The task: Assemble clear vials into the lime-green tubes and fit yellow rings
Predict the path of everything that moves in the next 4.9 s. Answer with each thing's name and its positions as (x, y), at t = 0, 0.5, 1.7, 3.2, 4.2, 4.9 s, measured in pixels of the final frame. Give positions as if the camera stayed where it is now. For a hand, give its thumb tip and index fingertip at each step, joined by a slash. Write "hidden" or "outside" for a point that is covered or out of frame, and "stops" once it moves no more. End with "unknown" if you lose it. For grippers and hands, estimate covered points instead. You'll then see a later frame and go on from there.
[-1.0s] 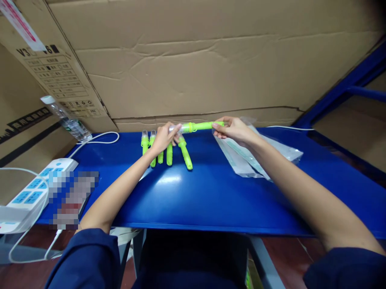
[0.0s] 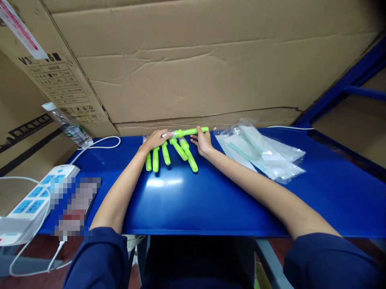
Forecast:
lime-green tube: (190, 132) (200, 134) (218, 127) (204, 135) (222, 135) (207, 147)
clear plastic cap: (168, 135) (178, 140) (163, 121) (157, 133) stops
yellow ring: hidden (188, 137) (202, 133) (191, 130) (185, 147) (184, 147)
left hand: (172, 133)/(171, 136) (178, 137)/(178, 142) (166, 125)/(159, 124) (186, 133)/(186, 132) (183, 147)/(180, 149) (186, 151)/(189, 137)
right hand: (196, 122)/(199, 129) (206, 125)/(207, 132) (220, 114)/(221, 122) (208, 129)/(213, 135) (226, 134)/(223, 132) (196, 152)/(203, 156)

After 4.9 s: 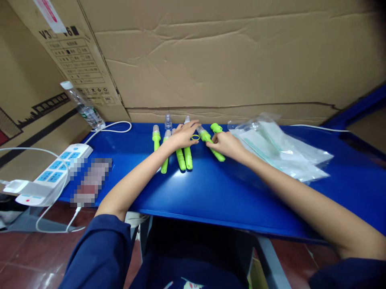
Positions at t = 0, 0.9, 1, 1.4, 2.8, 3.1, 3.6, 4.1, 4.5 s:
lime-green tube: (213, 147) (218, 119) (218, 119) (243, 103) (240, 120) (229, 124) (229, 128) (219, 129) (220, 127)
clear plastic cap: (200, 129) (189, 128) (188, 127) (183, 121) (159, 118) (163, 120) stops
yellow ring: hidden (198, 126) (197, 125) (220, 110) (213, 127) (204, 127) (205, 134) (200, 125) (203, 121)
left hand: (196, 142)/(201, 127) (195, 121)/(181, 136) (193, 120)/(181, 136) (182, 116)/(178, 122) (161, 123)/(158, 113) (206, 132)/(198, 124) (208, 138)/(205, 141) (194, 129)/(196, 126) (196, 122)/(197, 124)
right hand: (207, 144)/(213, 148) (220, 114)/(225, 115) (222, 110)/(224, 113) (247, 97)/(254, 97) (240, 114)/(246, 114) (232, 122)/(234, 122) (231, 123)/(234, 126) (220, 132)/(236, 134) (219, 133)/(233, 137)

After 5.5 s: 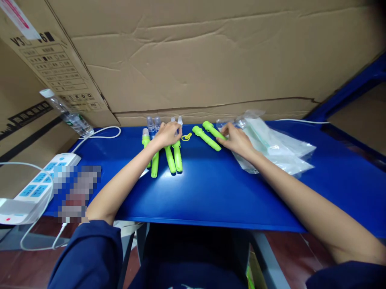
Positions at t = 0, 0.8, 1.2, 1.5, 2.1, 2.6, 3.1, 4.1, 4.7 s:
lime-green tube: (178, 157) (197, 142) (200, 128) (206, 112) (203, 105) (229, 93) (231, 96) (208, 113) (203, 119)
clear plastic cap: hidden hidden (172, 135) (171, 129) (174, 134) (174, 122) (175, 121) (166, 122) (165, 122)
yellow ring: hidden hidden (181, 132) (187, 121) (189, 121) (208, 106) (209, 109) (194, 123) (186, 125)
left hand: (180, 133)/(181, 134) (186, 134)/(179, 141) (178, 121)/(170, 142) (172, 117)/(176, 136) (176, 122)/(182, 136) (175, 122)/(172, 125) (178, 127)/(177, 119) (167, 125)/(166, 116) (195, 127)/(190, 129)
right hand: (216, 137)/(222, 133) (196, 148)/(199, 146) (204, 125)/(208, 122) (210, 110)/(218, 102) (206, 102)/(214, 87) (234, 87)/(247, 74) (238, 88)/(244, 68) (213, 108)/(219, 98) (213, 113)/(218, 110)

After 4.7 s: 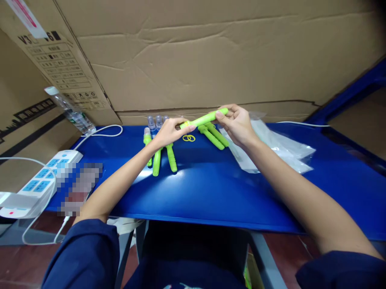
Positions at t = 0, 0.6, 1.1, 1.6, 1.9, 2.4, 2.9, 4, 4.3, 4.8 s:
lime-green tube: (204, 120) (211, 122) (215, 129) (232, 125) (279, 94) (217, 132) (218, 137) stops
lime-green tube: (171, 157) (171, 157) (171, 157) (171, 157) (171, 157) (171, 157) (188, 148) (220, 107) (222, 117) (225, 121)
clear plastic cap: (166, 135) (166, 135) (166, 135) (166, 135) hidden hidden hidden (172, 133) (174, 128) (162, 120)
yellow ring: (188, 125) (196, 126) (209, 134) (217, 130) (185, 132) (188, 141) stops
yellow ring: hidden hidden hidden hidden hidden hidden hidden (201, 114) (204, 124) (207, 127)
left hand: (196, 127)/(191, 129) (200, 126)/(197, 121) (211, 128)/(200, 134) (216, 127)/(207, 137) (190, 125)/(186, 133) (172, 134)/(171, 135) (177, 134)/(172, 140) (176, 129)/(171, 138) (174, 136)/(172, 128) (166, 126)/(163, 115)
right hand: (215, 114)/(219, 111) (223, 117)/(230, 114) (229, 119)/(229, 120) (238, 112)/(239, 115) (276, 96)/(290, 98) (211, 148)/(208, 146) (191, 154)/(192, 153) (221, 105)/(234, 95) (225, 114)/(237, 104) (225, 120)/(237, 112)

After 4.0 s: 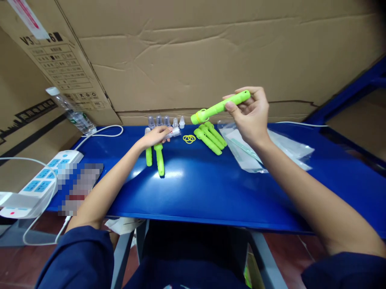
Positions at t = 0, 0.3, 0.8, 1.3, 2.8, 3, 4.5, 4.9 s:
lime-green tube: (221, 107) (223, 116) (227, 121) (210, 130) (203, 137) (206, 135) (220, 131) (221, 133)
clear plastic cap: (173, 133) (175, 128) (163, 120) hidden hidden hidden (165, 130) (165, 130)
yellow ring: (202, 114) (205, 124) (209, 127) (193, 133) (188, 129) (186, 131) (176, 140) (171, 142)
left hand: (177, 129)/(172, 138) (175, 136)/(173, 128) (166, 126)/(164, 115) (192, 144)/(187, 130) (182, 132)/(182, 134) (180, 134)/(179, 135) (173, 140)/(174, 143) (158, 135)/(162, 137)
right hand: (222, 105)/(235, 95) (226, 114)/(237, 104) (225, 120)/(237, 112) (217, 126)/(225, 121) (204, 140)/(218, 142) (210, 138)/(218, 133) (223, 134)/(225, 133) (155, 161)/(166, 162)

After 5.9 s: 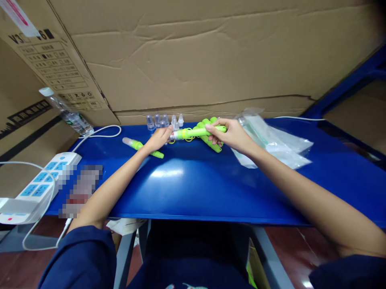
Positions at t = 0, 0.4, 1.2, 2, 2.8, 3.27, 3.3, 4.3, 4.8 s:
lime-green tube: (201, 132) (218, 112) (234, 118) (218, 128) (208, 136) (205, 138) (204, 139) (210, 134) (234, 119)
clear plastic cap: (171, 136) (173, 129) (183, 117) (154, 126) stops
yellow ring: (187, 134) (197, 117) (211, 120) (199, 130) (190, 137) (190, 132) (190, 132) (189, 134) (173, 133)
left hand: (174, 125)/(169, 140) (171, 120)/(171, 133) (184, 122)/(184, 116) (164, 129)/(155, 117) (190, 140)/(193, 138) (185, 133)/(185, 136) (185, 133)/(185, 136) (185, 137)/(184, 139) (173, 131)/(172, 134)
right hand: (204, 127)/(208, 129) (218, 115)/(226, 108) (236, 120)/(244, 113) (220, 129)/(227, 123) (215, 134)/(218, 133) (201, 143)/(214, 145) (201, 143)/(213, 145) (218, 139)/(224, 134) (235, 121)/(245, 122)

